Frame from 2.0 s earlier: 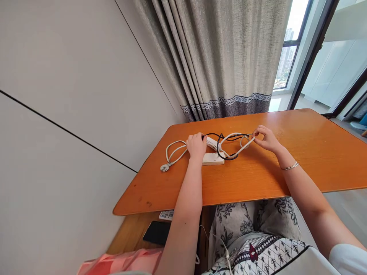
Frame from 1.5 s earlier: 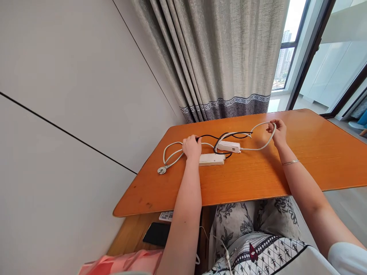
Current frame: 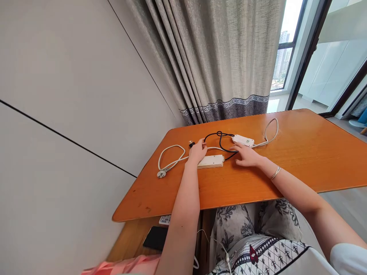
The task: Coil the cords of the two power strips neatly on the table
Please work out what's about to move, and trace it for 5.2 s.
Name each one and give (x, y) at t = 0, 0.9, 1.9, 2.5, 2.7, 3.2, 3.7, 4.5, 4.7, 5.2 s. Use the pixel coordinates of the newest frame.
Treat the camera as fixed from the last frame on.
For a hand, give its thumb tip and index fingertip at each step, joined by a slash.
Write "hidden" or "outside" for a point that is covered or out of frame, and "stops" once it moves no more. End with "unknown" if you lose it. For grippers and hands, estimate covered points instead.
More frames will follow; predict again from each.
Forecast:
yellowed power strip with black cord: (210, 161) (225, 153) (212, 141) (217, 151) (222, 155) (221, 156) (227, 160) (218, 148) (214, 148) (203, 143)
left hand: (204, 146)/(205, 138) (230, 122)/(230, 131) (189, 99)/(200, 105) (221, 114)/(228, 119) (231, 119)/(228, 131) (229, 118)/(226, 134) (223, 111)/(219, 131) (165, 103)/(177, 123) (155, 105)/(167, 125) (153, 106)/(173, 124)
right hand: (235, 159)/(228, 150) (242, 108)/(238, 113) (238, 116)/(237, 114) (218, 143)/(221, 142) (222, 135)/(226, 131) (233, 126)/(226, 116) (238, 111)/(229, 115) (230, 125)/(224, 116) (231, 119)/(229, 114) (225, 134)/(219, 132)

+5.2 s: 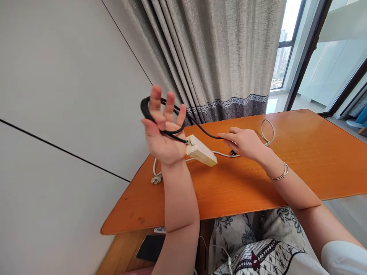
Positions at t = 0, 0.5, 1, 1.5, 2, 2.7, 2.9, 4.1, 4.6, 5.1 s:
yellowed power strip with black cord: (201, 151) (214, 161) (228, 174) (227, 176) (226, 171) (216, 151) (213, 152) (232, 168) (226, 167) (249, 133)
left hand: (139, 111)/(165, 131) (206, 118)/(215, 125) (231, 124)/(228, 143) (227, 118)/(221, 142) (186, 108)/(203, 129) (178, 114)/(195, 125) (188, 113)/(200, 119) (217, 110)/(216, 132) (165, 103)/(180, 122) (204, 106)/(207, 128)
right hand: (225, 139)/(218, 135) (223, 146)/(218, 142) (235, 129)/(232, 123) (237, 126)/(229, 129) (227, 131)/(221, 128) (234, 139)/(229, 135) (232, 133)/(219, 133) (247, 113)/(241, 93) (221, 152)/(209, 152) (231, 153)/(225, 135)

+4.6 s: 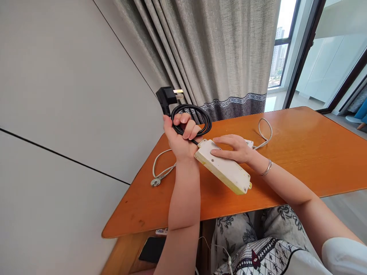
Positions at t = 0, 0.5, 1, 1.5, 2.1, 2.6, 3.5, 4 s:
yellowed power strip with black cord: (224, 167) (246, 133) (233, 122) (234, 122) (237, 120) (236, 120) (240, 125) (246, 114)
left hand: (160, 105)/(176, 124) (200, 107)/(204, 129) (214, 117)/(220, 125) (218, 118)/(229, 119) (223, 118)/(225, 121) (220, 117)/(218, 119) (235, 132)/(225, 120) (214, 117)/(227, 121)
right hand: (219, 152)/(207, 153) (228, 154)/(222, 135) (230, 123)/(228, 120) (229, 120)/(230, 117) (231, 119)/(234, 114) (231, 119)/(233, 115) (236, 123)/(233, 119) (247, 109)/(247, 108)

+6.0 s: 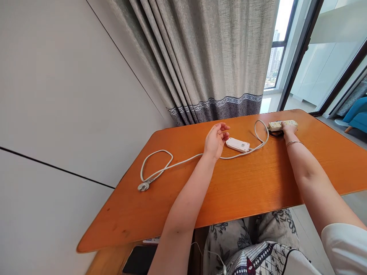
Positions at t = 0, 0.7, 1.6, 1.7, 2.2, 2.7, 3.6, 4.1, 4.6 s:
white power strip with blue sockets and white cord: (237, 145) (237, 145) (217, 141) (211, 138) (178, 128) (176, 135) (196, 140) (218, 171) (171, 137)
left hand: (220, 125)/(223, 125) (221, 126)/(222, 126) (232, 144)/(237, 136) (227, 139)/(233, 135) (185, 124)/(188, 121) (166, 121)/(160, 121) (195, 119)/(191, 118) (210, 123)/(215, 131) unknown

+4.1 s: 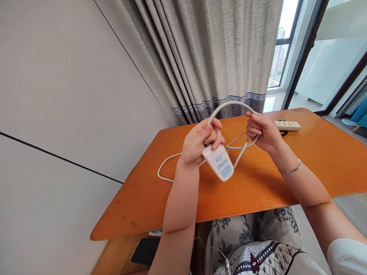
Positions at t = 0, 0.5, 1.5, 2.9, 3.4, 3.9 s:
white power strip with blue sockets and white cord: (218, 161) (175, 133) (200, 150) hidden hidden (217, 169)
right hand: (249, 114)/(246, 116) (241, 138)/(241, 137) (230, 149)/(223, 123) (228, 153)/(225, 133) (233, 166)/(220, 154) (238, 132)/(233, 124)

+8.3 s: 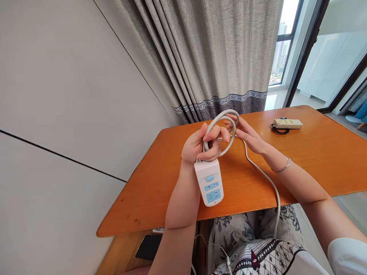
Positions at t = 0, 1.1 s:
white power strip with blue sockets and white cord: (209, 182) (201, 154)
left hand: (202, 117)/(206, 136) (163, 111)/(174, 132)
right hand: (232, 130)/(224, 116) (227, 139)/(222, 137)

